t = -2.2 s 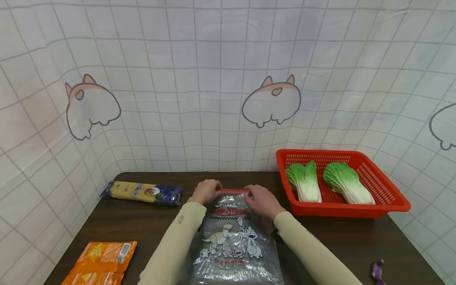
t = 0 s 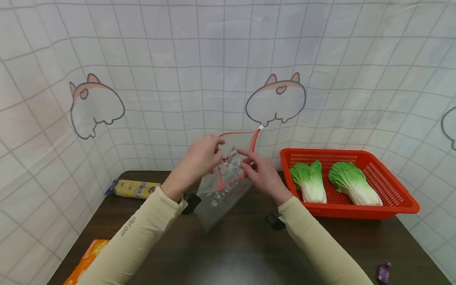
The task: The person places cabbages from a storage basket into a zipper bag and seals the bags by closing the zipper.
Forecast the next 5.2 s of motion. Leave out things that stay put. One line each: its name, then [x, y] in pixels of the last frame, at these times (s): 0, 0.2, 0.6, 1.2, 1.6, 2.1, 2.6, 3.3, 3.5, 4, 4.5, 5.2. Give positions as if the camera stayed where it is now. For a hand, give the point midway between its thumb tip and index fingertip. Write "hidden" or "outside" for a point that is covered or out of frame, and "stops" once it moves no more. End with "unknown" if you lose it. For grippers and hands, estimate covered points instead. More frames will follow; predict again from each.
clear zipper bag with red seal and cartoon print: [227, 180] [236, 186] [234, 201] [224, 191] [227, 193] [224, 190] [227, 188] stops
napa cabbage with pointed leaf: [309, 181] [309, 181] [309, 181] [309, 181] [309, 181] [309, 181] [309, 181] [309, 181] [308, 180] [310, 183] [312, 184] [310, 165]
left hand: [225, 150] [238, 164] [231, 190] [228, 179] [225, 172] [221, 172] [222, 173] [225, 175] stops
right hand: [238, 158] [237, 160] [255, 191] [249, 181] [258, 192] [254, 186] [290, 150] [307, 172] [308, 173] [307, 179] [308, 180] [307, 164]

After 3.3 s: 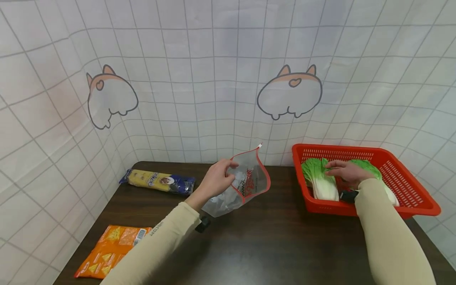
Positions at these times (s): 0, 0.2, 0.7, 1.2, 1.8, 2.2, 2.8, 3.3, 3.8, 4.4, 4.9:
clear zipper bag with red seal and cartoon print: [237, 183] [238, 183] [238, 184] [238, 184] [238, 184] [237, 182] [236, 181] [232, 185] [227, 192] [235, 189] [231, 181]
napa cabbage with pointed leaf: [321, 179] [321, 178] [323, 181] [324, 182] [323, 163] [317, 142] [288, 145] [267, 174] [266, 177] [266, 192] [265, 189]
left hand: [235, 170] [235, 170] [236, 171] [235, 172] [236, 172] [234, 169] [233, 167] [233, 165] [239, 167] [244, 166] [250, 174]
right hand: [320, 169] [320, 170] [319, 176] [320, 177] [320, 162] [317, 145] [293, 149] [274, 175] [272, 184] [271, 199] [258, 186]

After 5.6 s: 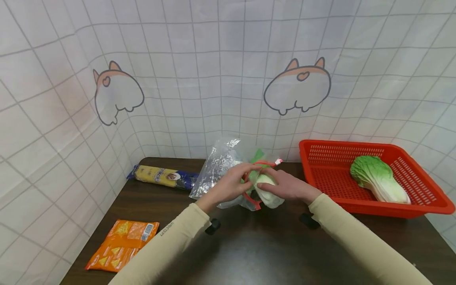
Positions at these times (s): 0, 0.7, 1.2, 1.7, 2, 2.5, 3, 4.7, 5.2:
clear zipper bag with red seal and cartoon print: [229, 174] [227, 175] [227, 175] [232, 170] [231, 169] [239, 179] [246, 187] [268, 173] [257, 168]
napa cabbage with pointed leaf: [264, 182] [260, 179] [256, 176] [258, 174] [257, 170] [256, 174] [260, 178] [271, 171] [259, 175]
left hand: [255, 174] [251, 170] [251, 174] [258, 174] [257, 170] [253, 161] [253, 164] [231, 180] [216, 141]
right hand: [255, 181] [259, 179] [258, 177] [259, 174] [259, 172] [261, 172] [274, 159] [285, 139] [293, 134]

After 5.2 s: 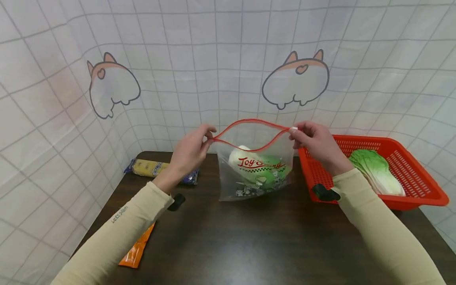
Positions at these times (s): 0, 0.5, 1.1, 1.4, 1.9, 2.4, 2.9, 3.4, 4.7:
clear zipper bag with red seal and cartoon print: [254, 162] [249, 157] [253, 153] [251, 155] [248, 162] [249, 171] [250, 173] [250, 172] [255, 171]
napa cabbage with pointed leaf: [256, 169] [249, 172] [253, 171] [249, 173] [246, 177] [246, 179] [245, 180] [247, 182] [241, 175]
left hand: [213, 136] [208, 122] [206, 122] [205, 126] [207, 135] [238, 151] [242, 148] [238, 141] [245, 156]
right hand: [290, 129] [292, 127] [294, 125] [292, 128] [290, 140] [285, 145] [276, 148] [276, 167] [278, 178]

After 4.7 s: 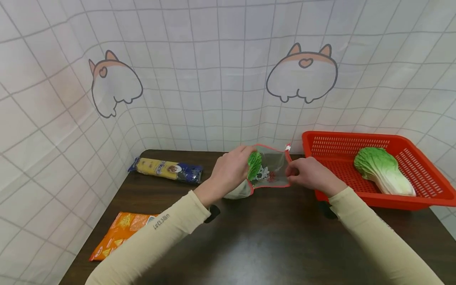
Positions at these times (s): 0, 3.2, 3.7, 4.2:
napa cabbage with rounded leaves: [383, 171] hidden hidden [374, 159]

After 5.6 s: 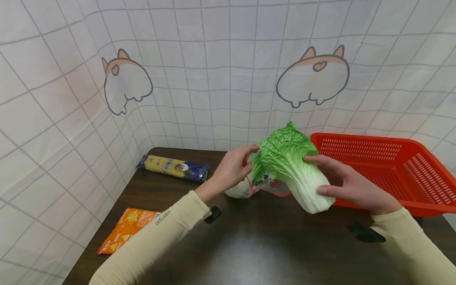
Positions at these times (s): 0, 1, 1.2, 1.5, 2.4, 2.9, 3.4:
clear zipper bag with red seal and cartoon print: [253, 182] [254, 176] [258, 179] [258, 178] [259, 176] [259, 175] [260, 169]
napa cabbage with rounded leaves: [294, 168] [286, 186] [284, 178] [278, 174] [270, 170] [268, 172] [262, 170]
left hand: [253, 155] [257, 157] [260, 159] [263, 160] [259, 152] [255, 150] [249, 143]
right hand: [306, 173] [281, 186] [279, 171] [275, 163] [271, 165] [285, 155] [289, 147]

